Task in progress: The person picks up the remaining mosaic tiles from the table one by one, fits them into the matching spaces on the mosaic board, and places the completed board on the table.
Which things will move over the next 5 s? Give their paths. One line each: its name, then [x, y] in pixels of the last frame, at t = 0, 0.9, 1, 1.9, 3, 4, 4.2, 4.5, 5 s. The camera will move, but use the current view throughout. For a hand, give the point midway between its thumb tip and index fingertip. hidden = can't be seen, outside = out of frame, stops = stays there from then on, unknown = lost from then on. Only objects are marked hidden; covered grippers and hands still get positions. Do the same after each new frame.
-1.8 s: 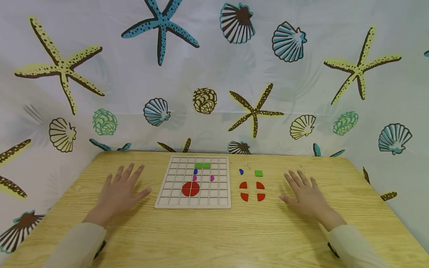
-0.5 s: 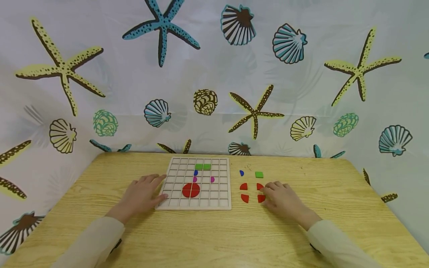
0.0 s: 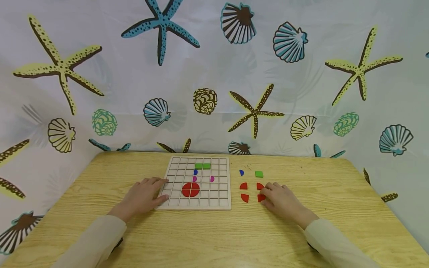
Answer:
red quarter-circle tile: [261, 197] [261, 197] [261, 195] [241, 191] [215, 192] stops
right hand: [245, 192] [244, 191] [244, 190] [227, 186] [203, 187] [201, 187] [201, 187] [201, 186] [210, 184]

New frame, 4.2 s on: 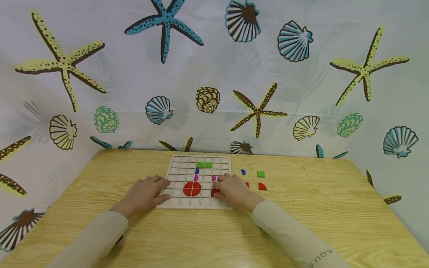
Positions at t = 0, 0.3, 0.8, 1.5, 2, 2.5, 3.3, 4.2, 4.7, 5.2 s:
red quarter-circle tile: [247, 197] [247, 197] [247, 197] [247, 197] [247, 197] [247, 197] [246, 196] [232, 190] [219, 189] [210, 190]
right hand: [203, 186] [203, 185] [212, 183] [228, 185] [233, 190] [233, 192] [233, 192] [220, 187] [208, 185] [199, 186]

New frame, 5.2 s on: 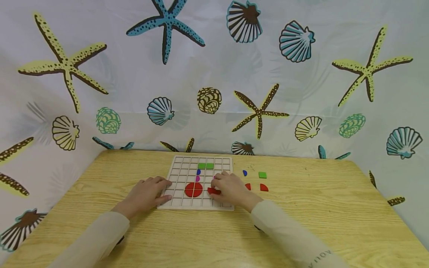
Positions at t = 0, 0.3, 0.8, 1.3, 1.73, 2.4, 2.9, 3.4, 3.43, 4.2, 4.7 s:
right hand: [201, 186] [198, 187] [197, 187] [198, 188] [198, 187] [202, 186] [216, 183] [228, 183] [228, 183] [233, 182] [232, 182]

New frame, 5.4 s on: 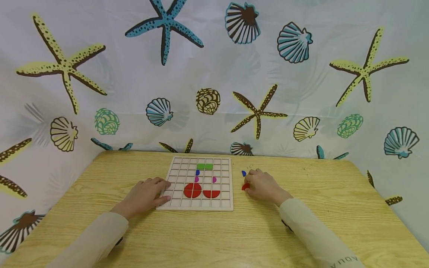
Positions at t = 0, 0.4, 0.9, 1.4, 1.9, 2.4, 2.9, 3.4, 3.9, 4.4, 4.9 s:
red quarter-circle tile: [245, 186] [241, 184] [229, 182] [217, 184] [210, 185] [207, 186] stops
right hand: [231, 182] [227, 180] [216, 179] [205, 180] [198, 181] stops

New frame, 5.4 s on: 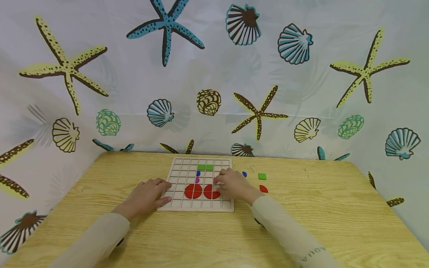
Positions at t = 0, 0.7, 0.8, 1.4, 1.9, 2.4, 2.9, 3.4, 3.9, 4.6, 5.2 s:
red quarter-circle tile: [263, 189] [263, 189] [263, 189] [263, 189] [263, 189] [263, 188] [263, 188] [262, 187] [254, 185] [239, 185] [225, 185]
right hand: [204, 181] [224, 181] [226, 181] [240, 182] [247, 184] [247, 184] [247, 184] [246, 183] [240, 181] [226, 181] [213, 181]

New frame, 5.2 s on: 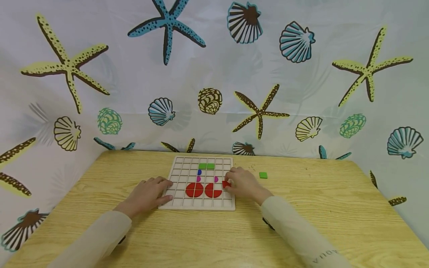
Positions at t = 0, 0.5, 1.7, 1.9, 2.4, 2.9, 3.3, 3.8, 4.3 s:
red quarter-circle tile: [227, 184] [221, 185] [217, 187] stops
right hand: [214, 180] [209, 180] [209, 182] [209, 182] [213, 180] [226, 174] [232, 171] stops

